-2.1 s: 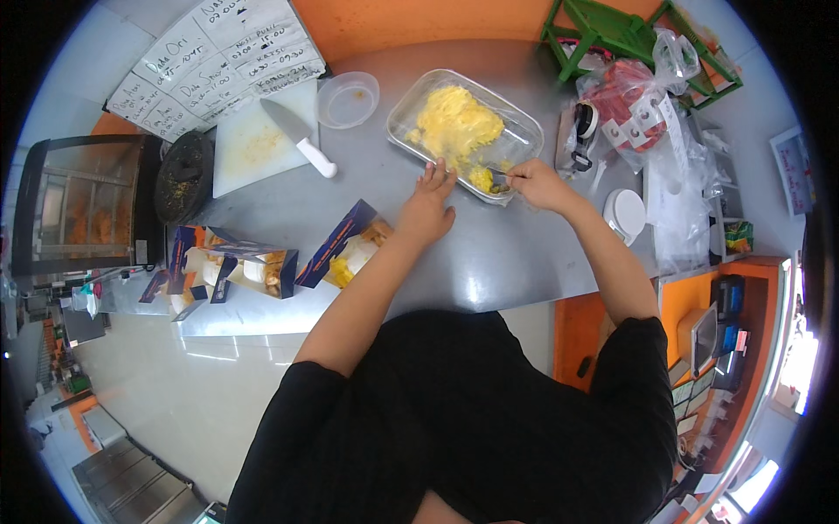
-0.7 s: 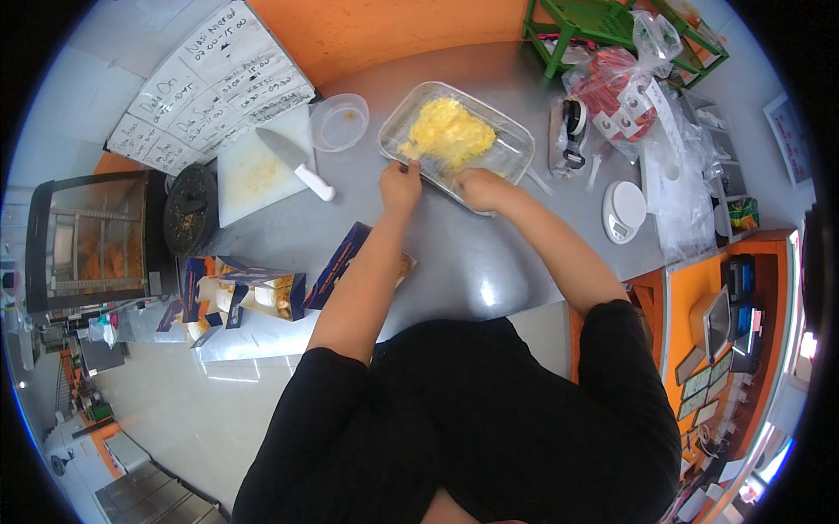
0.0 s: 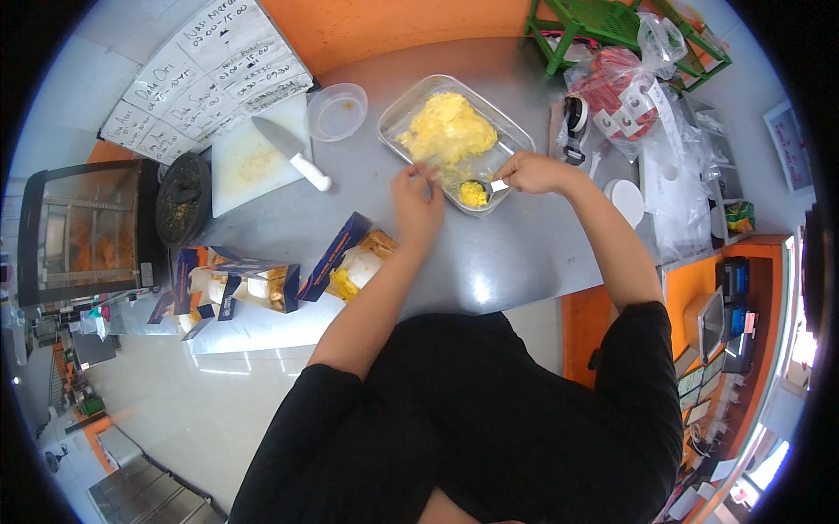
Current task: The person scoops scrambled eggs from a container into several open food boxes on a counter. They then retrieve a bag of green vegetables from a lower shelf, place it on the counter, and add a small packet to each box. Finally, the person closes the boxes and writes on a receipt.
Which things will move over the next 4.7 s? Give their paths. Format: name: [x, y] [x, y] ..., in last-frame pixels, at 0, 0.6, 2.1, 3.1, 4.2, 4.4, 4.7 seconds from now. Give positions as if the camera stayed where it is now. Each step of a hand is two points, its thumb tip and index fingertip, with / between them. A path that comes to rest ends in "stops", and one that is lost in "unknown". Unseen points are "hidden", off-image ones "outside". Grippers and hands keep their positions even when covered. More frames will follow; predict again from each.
metal measuring scoop: [477, 193] [471, 191] [285, 310] [260, 301] [287, 285] [310, 260] [371, 241]
blue takeaway box with rice and chicken: [262, 286] [262, 286] [289, 281] [294, 276] [266, 299] stops
left hand: [434, 183]/[430, 168] [412, 255]/[406, 230] [263, 306]/[249, 290] [270, 311]/[266, 296] [281, 352]/[278, 341] [331, 331]/[339, 314] [392, 271]/[400, 266]
right hand: [509, 184]/[494, 180] [511, 193]/[499, 193] [305, 321]/[304, 313] [285, 318]/[271, 307] [327, 315]/[312, 303] [358, 303]/[335, 284] [411, 296]/[400, 261]

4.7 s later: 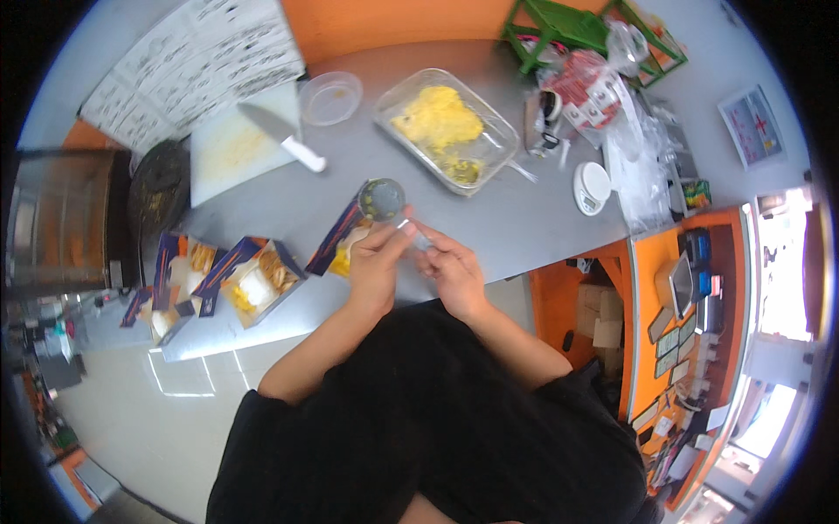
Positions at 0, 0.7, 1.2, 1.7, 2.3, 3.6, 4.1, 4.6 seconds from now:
metal measuring scoop: [385, 202] [418, 186] [469, 170] [501, 92] [529, 68] [478, 57] [451, 139] [463, 139]
clear container of scrambled eggs: [446, 130] [446, 130] [446, 130] [440, 127] [450, 80] [441, 103] stops
left hand: [408, 229]/[413, 225] [435, 210]/[439, 217] [479, 196]/[477, 200] [383, 135]/[379, 149] [398, 97]/[391, 94] [386, 109]/[391, 119] [415, 152]/[427, 160] [431, 145]/[443, 152]
right hand: [428, 252]/[410, 223] [509, 281]/[518, 277] [480, 218]/[473, 221] [511, 126]/[506, 126] [518, 96]/[515, 94] [499, 84]/[496, 84] [464, 166]/[463, 160] [482, 141]/[482, 141]

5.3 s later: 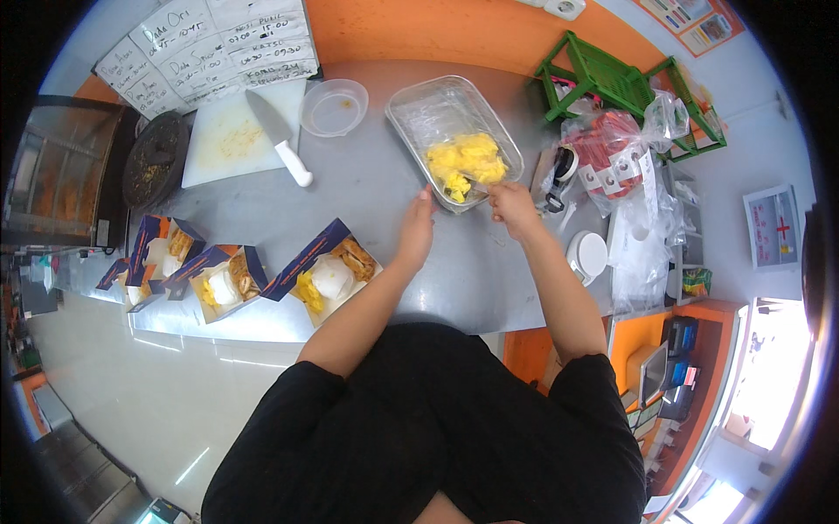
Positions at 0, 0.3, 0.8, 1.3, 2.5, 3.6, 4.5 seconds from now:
metal measuring scoop: [461, 186] [451, 181] [453, 187] [461, 184] [181, 331] [158, 286] [182, 270]
blue takeaway box with rice and chicken: [165, 252] [165, 252] [165, 252] [165, 252] [187, 251] [192, 259] [199, 252]
left hand: [423, 190]/[432, 189] [422, 195]/[434, 194] [429, 197]/[435, 192] [424, 197]/[433, 194] [179, 283]/[173, 289] [185, 300]/[177, 292] [188, 297]/[180, 287]
right hand: [491, 186]/[483, 187] [470, 208]/[466, 196] [473, 198]/[471, 198] [491, 192]/[489, 197] [199, 336]/[199, 338] [174, 301]/[177, 296] [194, 286]/[199, 280]

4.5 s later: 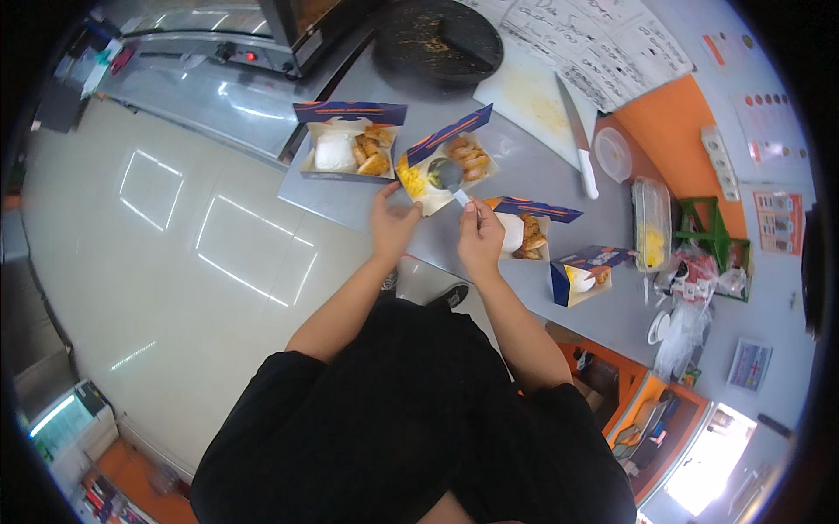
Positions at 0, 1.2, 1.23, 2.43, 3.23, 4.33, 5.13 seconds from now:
metal measuring scoop: [446, 176] [641, 254] [643, 252] [634, 252] [633, 248] [634, 252] [643, 255]
left hand: [418, 204]/[398, 184] [646, 288]/[649, 272] [644, 285]/[647, 267] [627, 269]/[631, 238] [617, 260]/[633, 237] [620, 270]/[635, 242] [622, 270]/[634, 240]
right hand: [465, 205]/[463, 200] [640, 271]/[640, 269] [641, 270]/[642, 267] [643, 266]/[639, 266] [639, 263]/[634, 261] [643, 264]/[638, 267] [648, 276]/[641, 272]

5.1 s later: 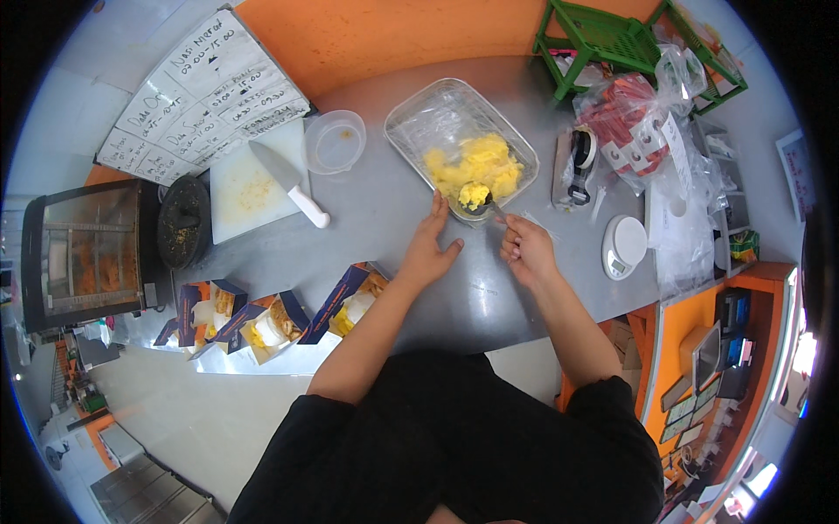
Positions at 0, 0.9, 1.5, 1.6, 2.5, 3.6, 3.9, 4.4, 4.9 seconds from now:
metal measuring scoop: [477, 199] [348, 331] [206, 372] [202, 368] [187, 343] [184, 342] [191, 351] [295, 312] [499, 187]
blue takeaway box with rice and chicken: [177, 338] [177, 338] [226, 313] [225, 313] [207, 322] [192, 329] stops
left hand: [458, 244]/[443, 195] [187, 387]/[156, 373] [200, 342]/[198, 336] [200, 344]/[197, 336] [200, 352]/[192, 340] [202, 360]/[194, 341] [190, 352]/[194, 339] [179, 332]/[192, 318] [190, 364]/[195, 352]
right hand: [510, 217]/[499, 218] [385, 358]/[377, 360] [216, 381]/[217, 385] [210, 376]/[212, 381] [200, 352]/[191, 345] [196, 347]/[184, 344] [198, 360]/[200, 365] [318, 369]/[317, 367] [505, 213]/[508, 204]

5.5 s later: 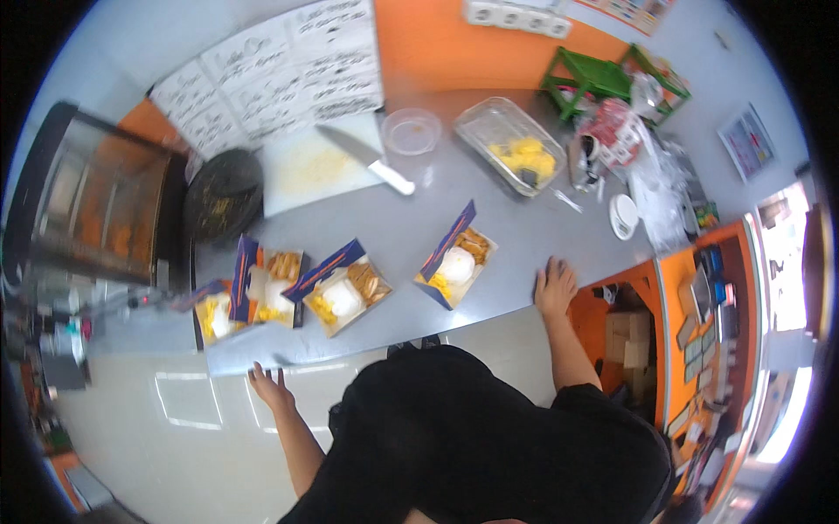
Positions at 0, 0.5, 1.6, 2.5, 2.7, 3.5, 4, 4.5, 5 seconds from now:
dark translucent plastic lid: hidden hidden hidden [413, 298] [413, 298] [371, 262] [452, 272] [554, 253] [547, 252]
left hand: [255, 364]/[250, 368] [261, 346]/[250, 355] [399, 348]/[385, 329] [372, 321]/[367, 323] [376, 321]/[373, 320] [338, 298]/[347, 276] [407, 298]/[419, 277] [465, 313]/[464, 303] [419, 280]/[415, 270]
right hand: [547, 270]/[565, 255] [513, 312]/[519, 312] [557, 285]/[572, 263] unknown

